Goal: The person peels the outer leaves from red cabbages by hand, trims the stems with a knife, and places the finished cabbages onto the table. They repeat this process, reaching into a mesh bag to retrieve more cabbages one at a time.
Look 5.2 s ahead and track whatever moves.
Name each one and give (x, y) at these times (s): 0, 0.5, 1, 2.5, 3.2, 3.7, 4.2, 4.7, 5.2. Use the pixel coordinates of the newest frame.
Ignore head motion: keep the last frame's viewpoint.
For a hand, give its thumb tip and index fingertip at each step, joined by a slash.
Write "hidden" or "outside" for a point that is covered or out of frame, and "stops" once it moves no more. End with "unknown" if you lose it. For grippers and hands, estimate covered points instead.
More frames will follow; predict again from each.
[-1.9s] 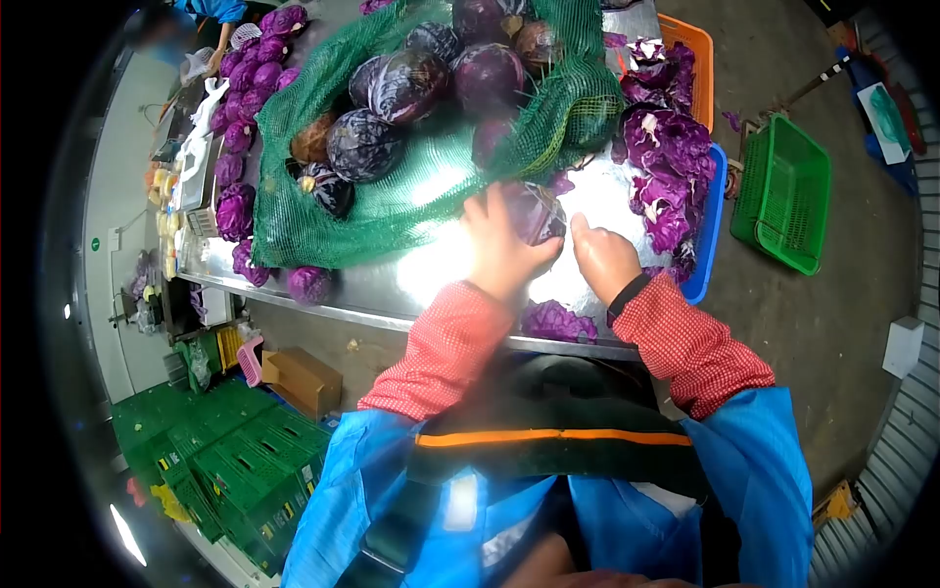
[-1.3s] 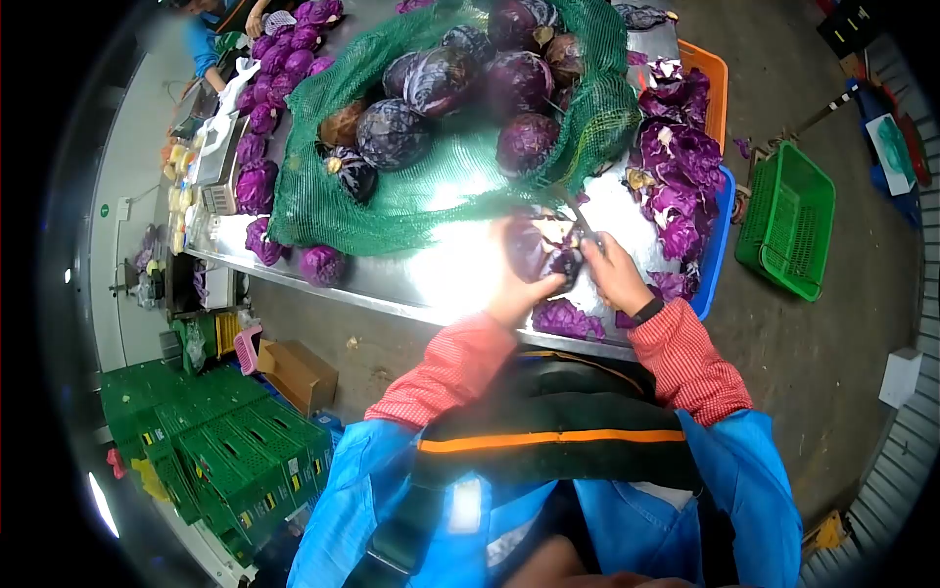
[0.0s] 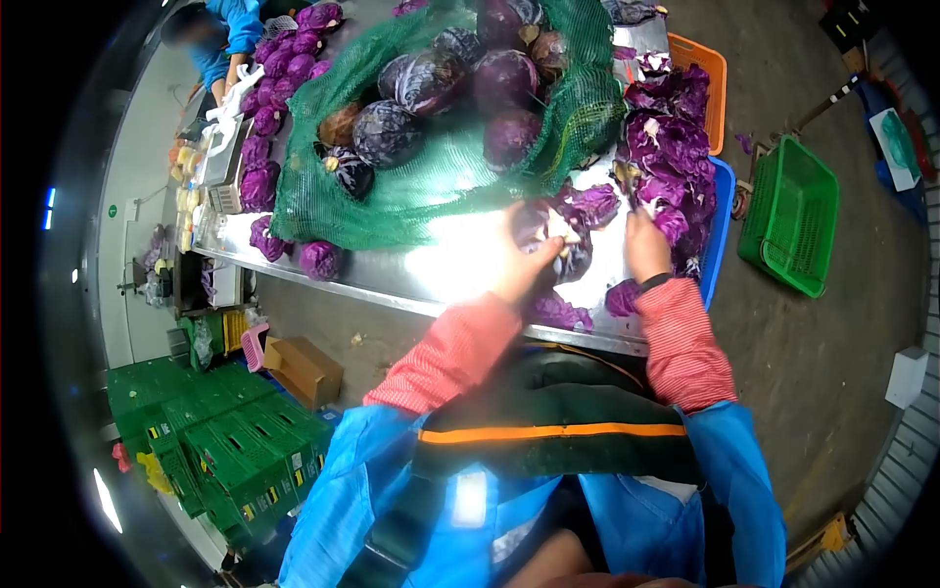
red cabbage: (551, 241) (531, 260) (527, 252) (555, 255) (559, 281) (556, 248) (576, 246) (554, 261) (553, 259)
curved knife: (632, 191) (626, 195) (570, 242) (583, 227) (592, 227) (598, 227) (612, 212) (624, 199) (625, 231)
pile of loose cabbage leaves: (677, 182) (677, 182) (677, 182) (677, 182) (680, 182) (693, 218) stops
left hand: (562, 241)/(524, 203) (532, 280)/(507, 234) (503, 277)/(481, 263) (563, 263)/(520, 221) (562, 316)/(533, 265) (563, 266)/(509, 202) (584, 263)/(552, 213) (554, 292)/(525, 234) (557, 290)/(520, 236)
right hand: (627, 218)/(632, 217) (610, 222)/(621, 219) (553, 276)/(572, 244) (598, 250)/(608, 252) (627, 187)/(638, 184) (595, 252)/(604, 243) (619, 241)/(628, 244) (614, 220)/(629, 209) (615, 265)/(624, 256)

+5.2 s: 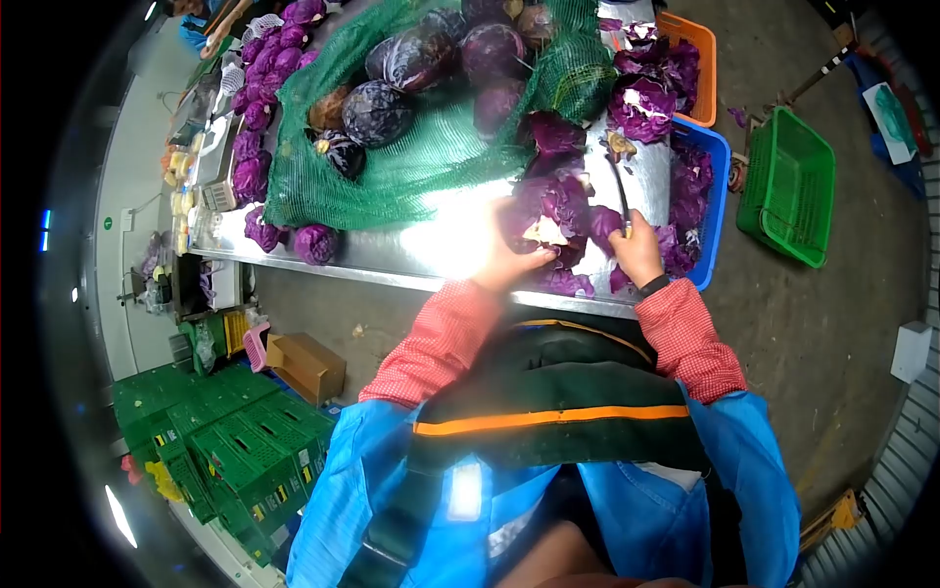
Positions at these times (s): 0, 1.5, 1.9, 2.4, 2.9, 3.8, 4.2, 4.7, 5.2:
red cabbage: (549, 220) (552, 219) (589, 189) (595, 176) (586, 180) (546, 187) (555, 179) (555, 199) (588, 173)
curved knife: (621, 194) (609, 181) (625, 183) (624, 182) (639, 136) (648, 181) (636, 177) (650, 158) (617, 163)
left hand: (554, 252)/(514, 199) (575, 255)/(527, 194) (594, 209)/(562, 144) (607, 182)/(560, 134) (593, 202)/(561, 143) (548, 209)/(507, 159) (568, 199)/(526, 152) (553, 244)/(542, 174) (600, 195)/(557, 142)
right hand: (613, 229)/(622, 220) (604, 222)/(607, 219) (631, 213)/(636, 210) (636, 207)/(646, 211) (625, 167)/(647, 157) (634, 212)/(641, 212) (615, 203)/(628, 204) (638, 192)/(661, 163) (623, 186)/(630, 183)

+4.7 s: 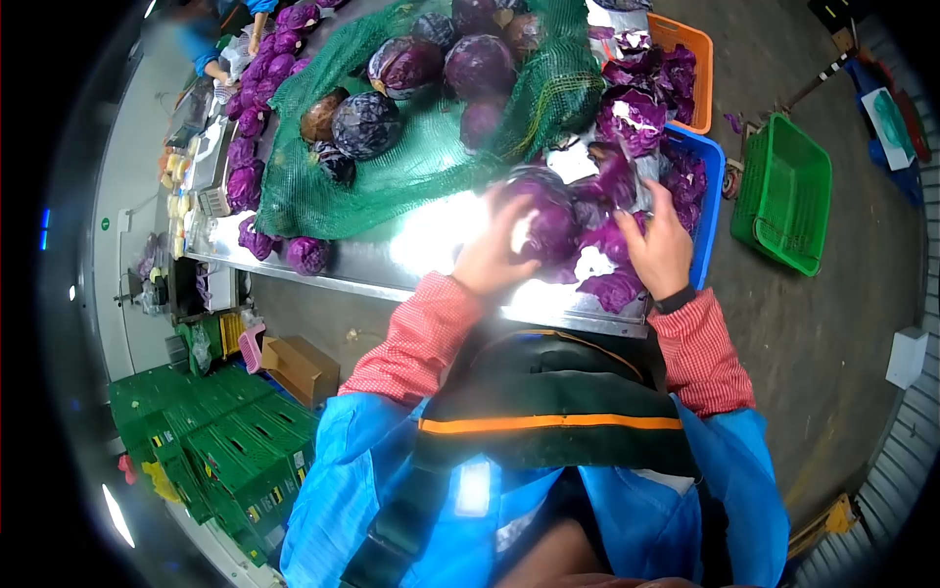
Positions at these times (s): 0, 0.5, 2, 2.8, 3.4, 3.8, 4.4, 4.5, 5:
red cabbage: (538, 218) (572, 191) (560, 191) (540, 210) (555, 217) (563, 211) (538, 207) stops
curved knife: (634, 176) (602, 179) (607, 168) (596, 162) (575, 143) (600, 149) (564, 156) (582, 154) (599, 157)
left hand: (535, 263)/(525, 193) (584, 212)/(542, 159) (561, 214)/(530, 143) (548, 252)/(504, 178) (555, 257)/(528, 184) (553, 255)/(536, 184) (528, 232)/(512, 171) stops
right hand: (621, 212)/(646, 182) (607, 203)/(615, 200) (590, 199)/(607, 185) (585, 199)/(596, 194) (569, 175)/(581, 147) (592, 180)/(597, 167) (567, 194)/(576, 159) (571, 200)/(578, 168) (590, 195)/(604, 181)

